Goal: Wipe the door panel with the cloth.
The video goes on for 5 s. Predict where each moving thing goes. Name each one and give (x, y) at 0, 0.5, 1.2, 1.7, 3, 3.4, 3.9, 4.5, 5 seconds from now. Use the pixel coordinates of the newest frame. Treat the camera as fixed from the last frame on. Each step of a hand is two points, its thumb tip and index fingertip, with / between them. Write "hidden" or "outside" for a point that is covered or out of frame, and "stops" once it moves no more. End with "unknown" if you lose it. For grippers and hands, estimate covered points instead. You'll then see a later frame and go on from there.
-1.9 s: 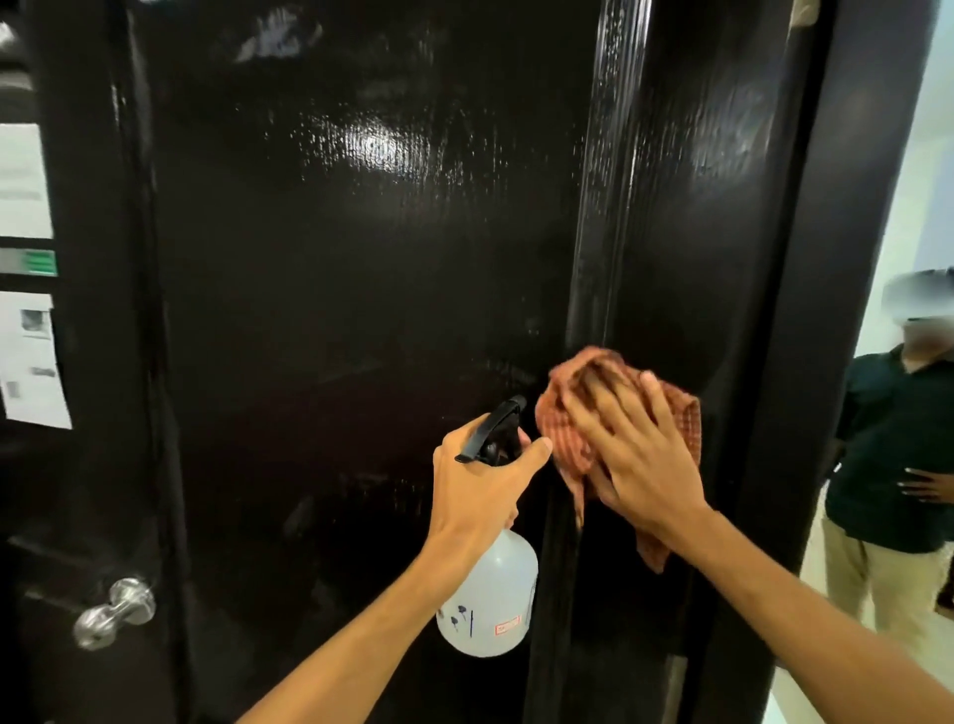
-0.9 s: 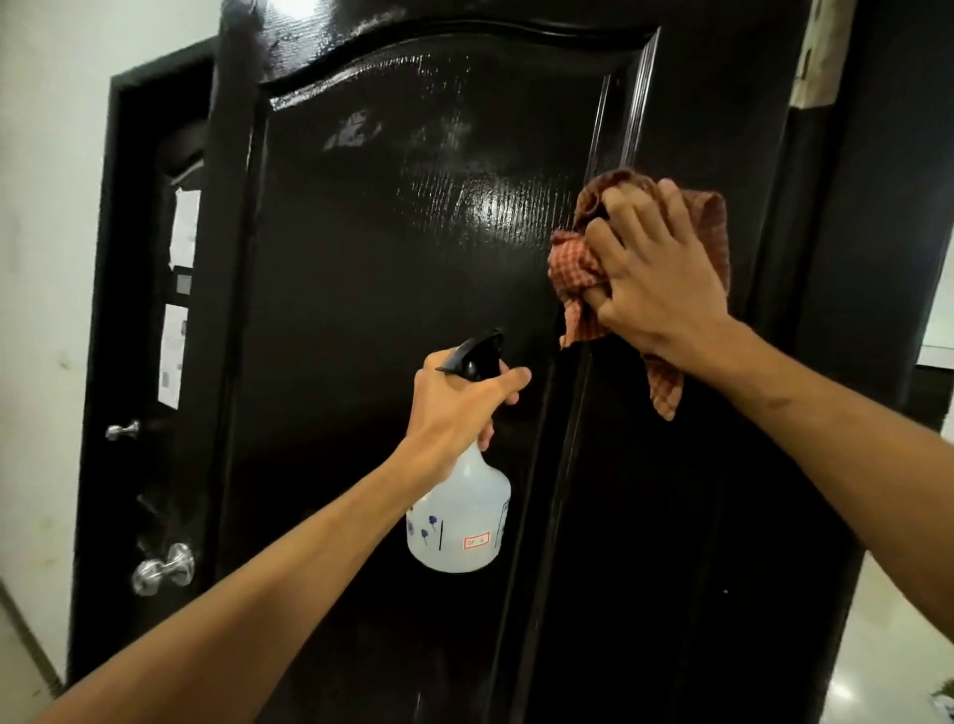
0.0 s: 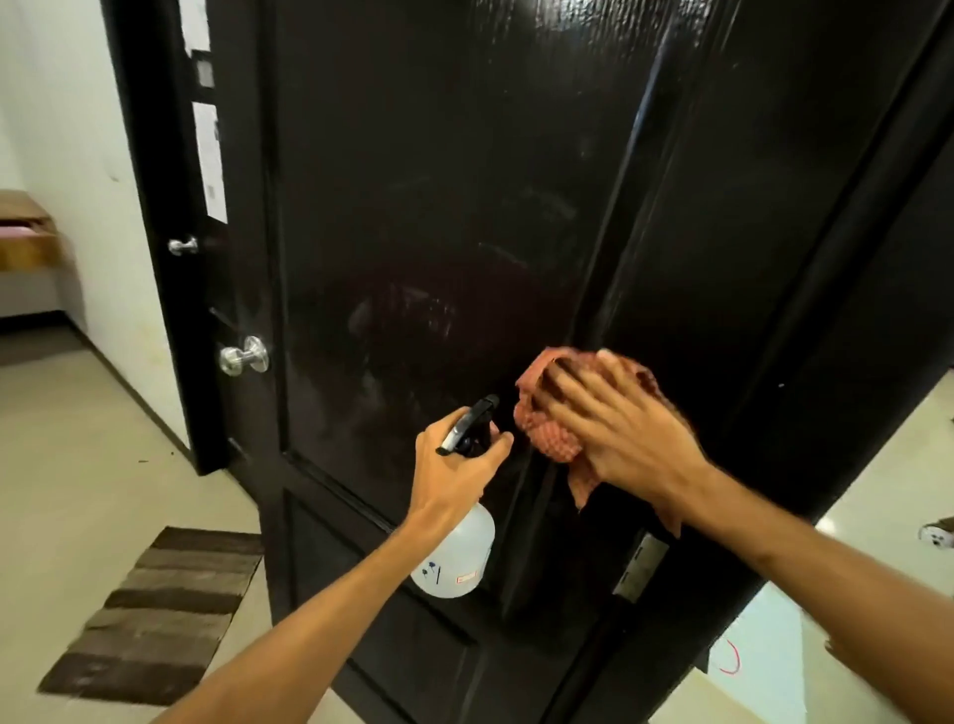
white spray bottle with black trigger: (455, 530) (432, 586) (410, 625) (321, 585) (203, 498) (184, 493) (174, 510) (192, 467) (254, 511)
red checkered cloth: (589, 415) (547, 527) (524, 462) (432, 501) (291, 383) (286, 378) (292, 444) (320, 361) (384, 456)
left hand: (506, 434)/(494, 442) (473, 490)/(464, 497) (452, 523)/(443, 527) (371, 500)/(361, 506) (235, 438)/(229, 432) (225, 437)/(209, 424) (214, 450)/(203, 444) (239, 402)/(229, 405) (302, 431)/(292, 433)
right hand: (577, 442)/(548, 378) (546, 553)/(512, 508) (510, 484)/(492, 431) (445, 531)/(416, 482) (290, 400)/(275, 364) (283, 386)/(269, 355) (286, 460)/(265, 427) (318, 383)/(301, 343) (389, 483)/(363, 444)

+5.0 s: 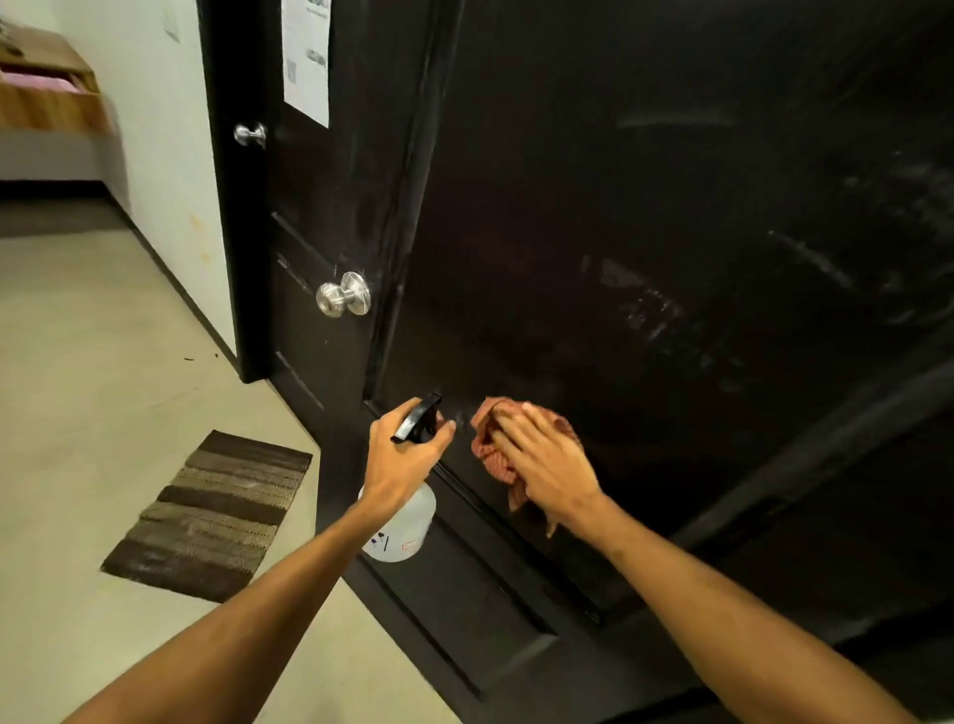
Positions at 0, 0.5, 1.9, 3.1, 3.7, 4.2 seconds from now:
white spray bottle with black trigger: (402, 508) (485, 526) (625, 680) (647, 617) (615, 453) (423, 364)
red checkered cloth: (522, 448) (606, 445) (770, 593) (866, 528) (837, 325) (592, 238)
left hand: (458, 419)/(446, 419) (542, 435)/(534, 440) (685, 591)/(680, 594) (718, 525)/(701, 534) (712, 335)/(685, 339) (499, 260)/(481, 265)
right hand: (524, 480)/(499, 429) (604, 471)/(583, 415) (748, 620)/(759, 556) (842, 548)/(858, 469) (794, 350)/(819, 244) (569, 258)/(566, 177)

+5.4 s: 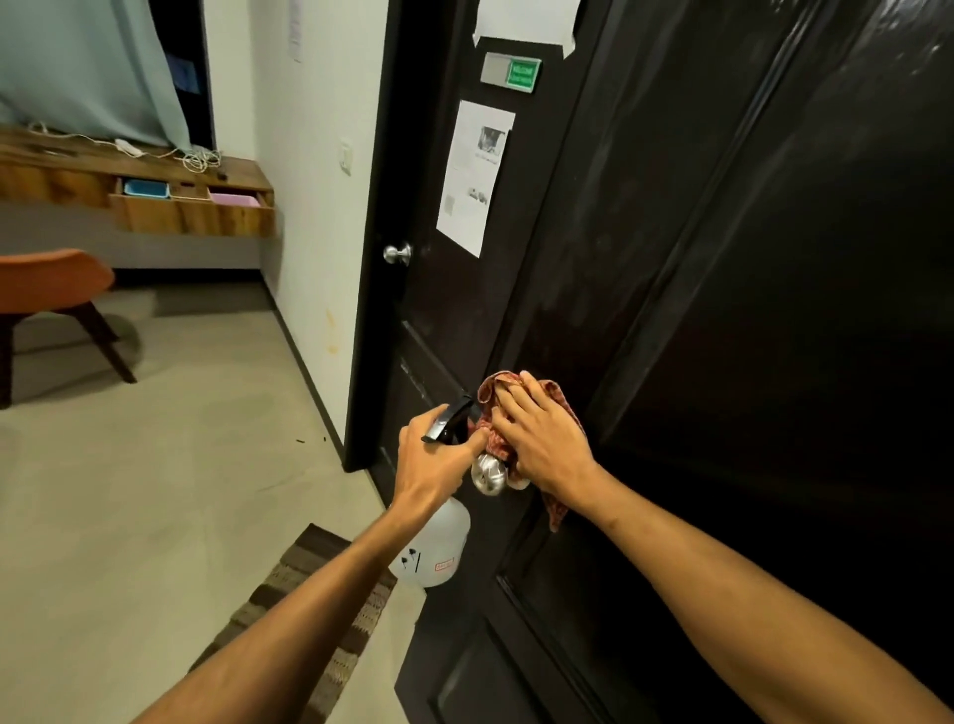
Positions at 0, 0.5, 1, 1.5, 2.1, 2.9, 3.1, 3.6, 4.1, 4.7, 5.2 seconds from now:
white spray bottle with black trigger: (434, 528) (453, 476) (458, 476) (443, 554) (512, 410) (494, 315) (515, 296) (502, 294) (431, 469) (413, 616) (429, 629)
red checkered cloth: (525, 425) (588, 395) (631, 383) (552, 523) (662, 352) (671, 170) outside outside (571, 406) (533, 524) (524, 597)
left hand: (496, 421)/(481, 420) (530, 385)/(521, 382) (540, 383)/(528, 376) (522, 473)/(514, 458) (596, 312)/(581, 318) (570, 200)/(554, 203) (598, 178)/(580, 188) (577, 178)/(559, 190) (501, 385)/(483, 382) (483, 533)/(471, 533) (501, 557)/(494, 552)
right hand: (511, 455)/(494, 404) (583, 418)/(581, 357) (625, 390)/(610, 353) (556, 553)/(559, 501) (654, 328)/(644, 306) (647, 179)/(626, 106) outside outside (569, 430)/(544, 375) (547, 547)/(543, 490) (541, 628)/(549, 577)

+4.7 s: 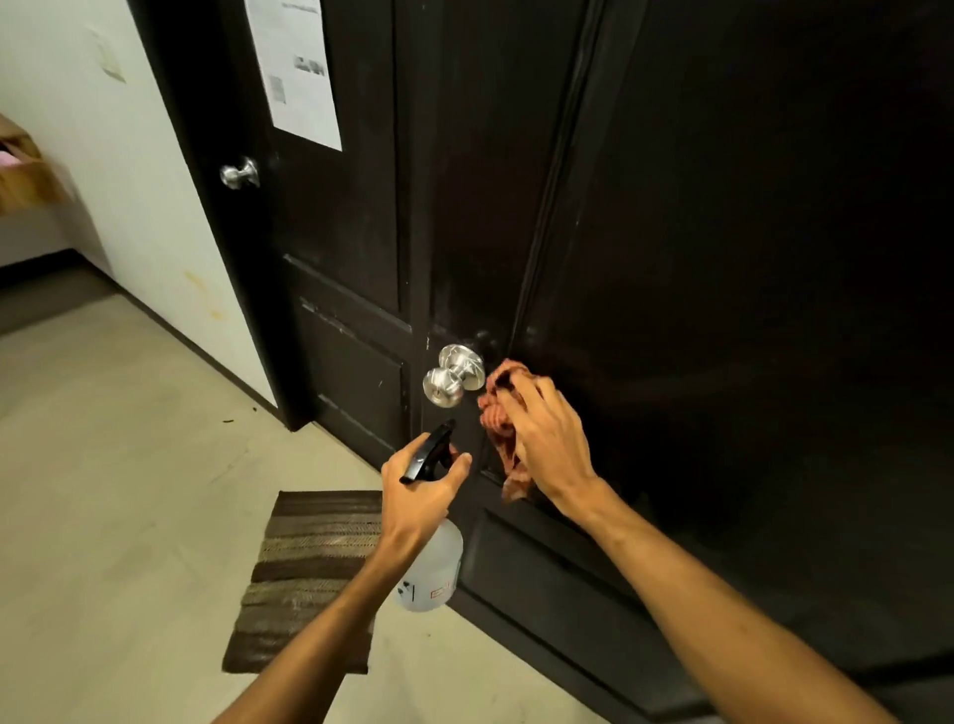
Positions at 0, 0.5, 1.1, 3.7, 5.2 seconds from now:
white spray bottle with black trigger: (429, 549) (448, 552) (481, 568) (722, 664) (713, 683)
red checkered cloth: (511, 421) (521, 485) (571, 486) (950, 683) (838, 697)
left hand: (469, 448)/(457, 453) (492, 462)/(484, 461) (540, 487)/(529, 480) (785, 596)/(780, 598) (779, 623)/(769, 625)
right hand: (531, 436)/(512, 387) (544, 505)/(538, 460) (582, 493)/(589, 476) outside (860, 714)/(884, 707)

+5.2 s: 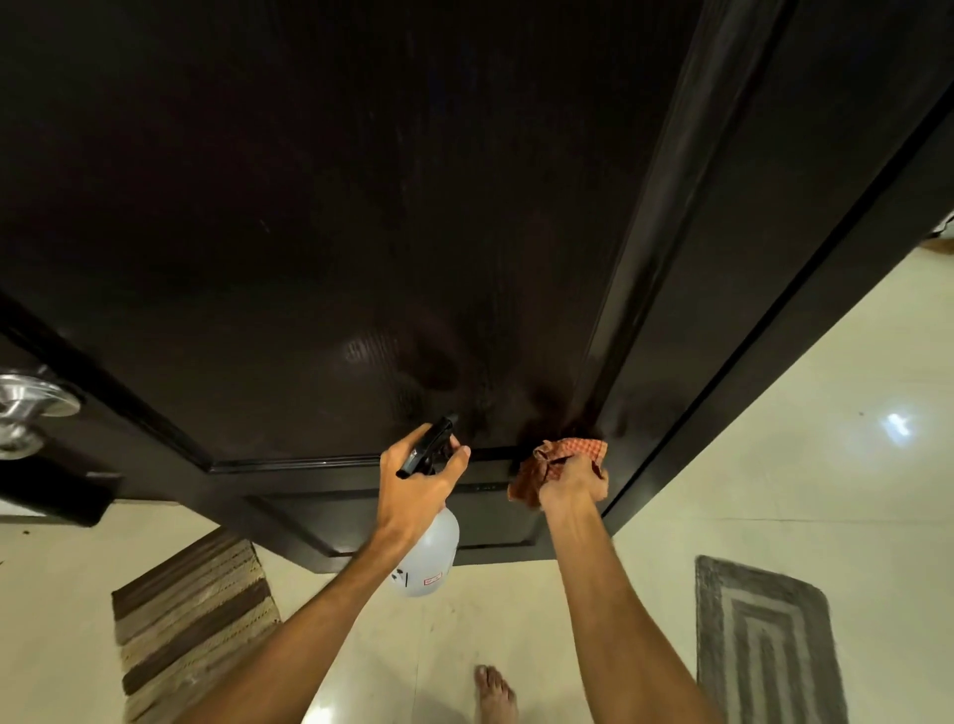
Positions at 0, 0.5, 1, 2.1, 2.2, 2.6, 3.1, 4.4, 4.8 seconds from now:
white spray bottle with black trigger: (426, 537) (405, 565) (253, 623) (45, 636) (52, 638) (24, 653) outside outside outside
red checkered cloth: (560, 464) (552, 471) (423, 468) (187, 462) (164, 451) (152, 474) outside outside (32, 454)
left hand: (466, 451)/(458, 458) (439, 472)/(430, 469) (282, 513)/(256, 506) (78, 520)/(60, 513) (75, 527)/(57, 523) (44, 530)/(26, 533) outside outside outside
right hand: (576, 467)/(589, 450) (556, 459)/(574, 446) (408, 464)/(413, 455) (180, 465)/(208, 430) (153, 459)/(157, 435) (168, 479)/(171, 430) outside (7, 408)/outside (30, 479)/(46, 452)

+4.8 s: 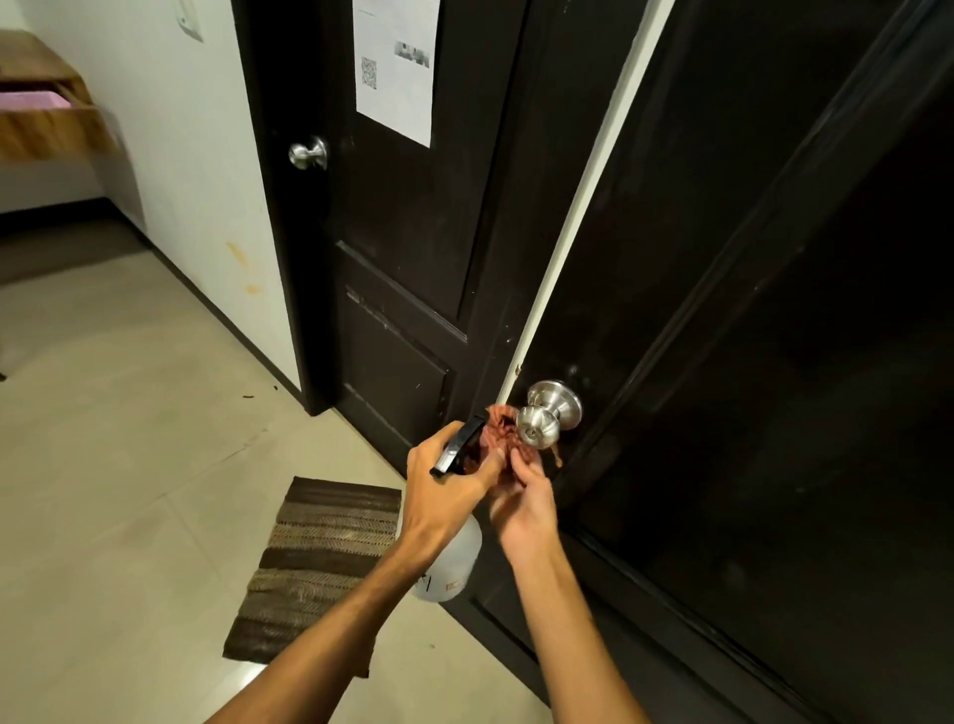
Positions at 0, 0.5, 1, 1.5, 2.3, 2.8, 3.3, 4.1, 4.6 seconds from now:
white spray bottle with black trigger: (450, 543) (418, 530) (437, 526) (458, 533) (449, 529) (438, 521) (421, 519) (437, 521) (437, 523)
red checkered cloth: (510, 436) (536, 421) (569, 402) (578, 456) (547, 412) (536, 435) (524, 459) (543, 411) (545, 452)
left hand: (503, 450)/(486, 426) (470, 444)/(456, 442) (490, 441)/(481, 440) (522, 443)/(512, 447) (497, 443)/(482, 427) (478, 435)/(474, 406) (463, 429)/(458, 429) (483, 432)/(457, 416) (475, 438)/(452, 418)

